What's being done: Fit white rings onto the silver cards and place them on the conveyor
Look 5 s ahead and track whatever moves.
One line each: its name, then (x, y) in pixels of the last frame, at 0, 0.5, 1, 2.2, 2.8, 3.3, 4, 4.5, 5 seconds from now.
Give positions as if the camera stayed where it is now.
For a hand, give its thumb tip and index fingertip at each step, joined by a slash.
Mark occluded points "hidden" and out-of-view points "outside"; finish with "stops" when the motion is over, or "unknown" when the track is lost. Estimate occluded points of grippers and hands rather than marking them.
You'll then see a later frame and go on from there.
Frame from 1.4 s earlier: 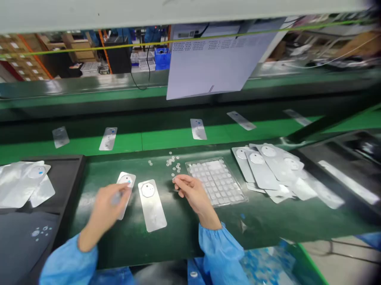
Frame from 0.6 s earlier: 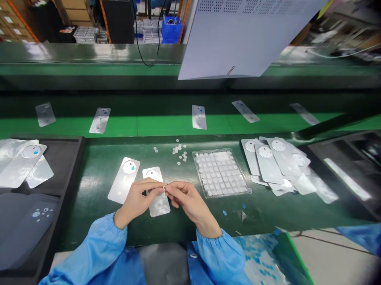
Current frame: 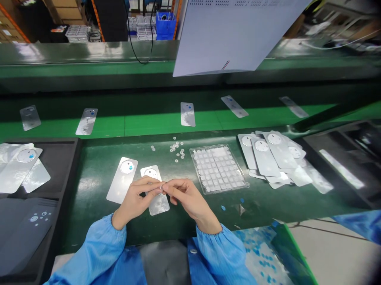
silver card with round camera recess: (155, 190) (155, 190) (155, 190) (157, 195) (163, 200) (160, 199) (143, 194) (67, 116) (67, 116)
silver card with round camera recess: (87, 121) (87, 121) (87, 121) (87, 121) (87, 121) (87, 121) (87, 121) (87, 121) (38, 112)
small white ring: (161, 188) (164, 183) (163, 189) (171, 190) (165, 188) (163, 186) hidden hidden hidden
right hand: (164, 185)/(161, 191) (163, 188)/(160, 184) (163, 194)/(159, 191) (173, 189)/(171, 195) (164, 185)/(165, 191) (163, 185)/(165, 191) (177, 181)/(172, 183) unknown

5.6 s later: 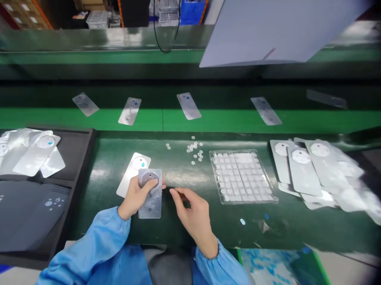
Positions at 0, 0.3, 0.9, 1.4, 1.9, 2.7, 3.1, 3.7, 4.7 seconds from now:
silver card with round camera recess: (150, 193) (158, 203) (159, 203) (161, 200) (161, 204) (160, 200) (215, 194) (317, 182) (317, 182)
silver card with round camera recess: (130, 111) (130, 111) (130, 111) (130, 111) (130, 111) (130, 111) (130, 111) (108, 108) (167, 210)
left hand: (161, 180)/(160, 180) (163, 184)/(166, 187) (159, 182)/(166, 188) (164, 182)/(167, 184) (165, 186)/(164, 197) (167, 183)/(166, 183) (195, 171)/(189, 159) (120, 120)/(125, 130) (176, 193)/(180, 193)
right hand: (170, 193)/(166, 195) (173, 189)/(161, 181) (167, 186)/(162, 188) (260, 230)/(258, 223) (173, 191)/(164, 186) unknown

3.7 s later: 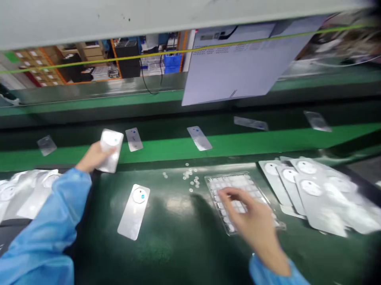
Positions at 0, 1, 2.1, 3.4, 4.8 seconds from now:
silver card with round camera recess: (110, 150) (168, 251) (168, 238) (150, 224) (158, 236)
small white ring: hidden hidden hidden (169, 201) (170, 222)
left hand: (120, 157)/(125, 166) (176, 229)/(181, 229) (171, 218)/(172, 212) (152, 208)/(152, 198) (170, 225)/(173, 226)
right hand: (219, 193)/(219, 194) (181, 232)/(170, 225) unknown

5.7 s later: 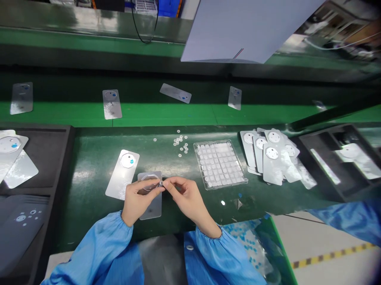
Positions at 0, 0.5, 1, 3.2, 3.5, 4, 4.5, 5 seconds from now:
silver card with round camera recess: (149, 196) (151, 197) (153, 199) (82, 108) stops
silver card with round camera recess: (22, 97) (22, 97) (22, 97) (163, 194) (172, 194) hidden hidden hidden
silver card with round camera recess: (112, 104) (112, 104) (112, 104) hidden outside (169, 215) (191, 261) (173, 281)
left hand: (162, 187)/(160, 181) (163, 188)/(141, 160) (161, 188)/(143, 161) unknown
right hand: (163, 181)/(162, 189) (159, 183)/(160, 189) (156, 182)/(166, 188) (160, 187)/(157, 193) (163, 186)/(157, 193) (153, 195)/(156, 204) (174, 206)/(161, 201) (164, 211)/(158, 211)

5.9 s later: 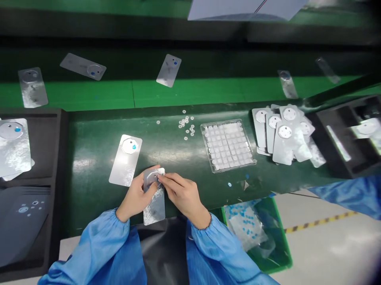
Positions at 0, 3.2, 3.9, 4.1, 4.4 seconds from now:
silver card with round camera recess: (83, 66) hidden (173, 193) stops
right hand: (164, 181)/(156, 178) (201, 173)/(206, 159) (188, 180)/(177, 175) (186, 177)/(174, 172) (185, 175)/(178, 175)

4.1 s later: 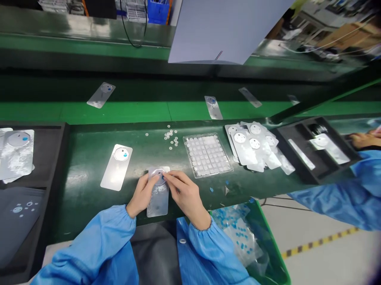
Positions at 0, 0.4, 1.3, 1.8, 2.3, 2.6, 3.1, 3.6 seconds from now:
silver card with round camera recess: (158, 192) (156, 189) (162, 187) (159, 184) (155, 182) (153, 180) (156, 189) (156, 189)
small white ring: hidden hidden (186, 162) (183, 168) (178, 174) (176, 179) (165, 185) (167, 184)
left hand: (160, 175)/(163, 178) (157, 172)/(161, 180) (154, 168)/(161, 172) unknown
right hand: (168, 179)/(158, 174) (167, 177)/(162, 178) (190, 164)/(186, 163) (159, 207)/(161, 197) (171, 195)/(170, 201) (181, 178)/(173, 181) (168, 186)/(163, 184) (166, 184)/(166, 190)

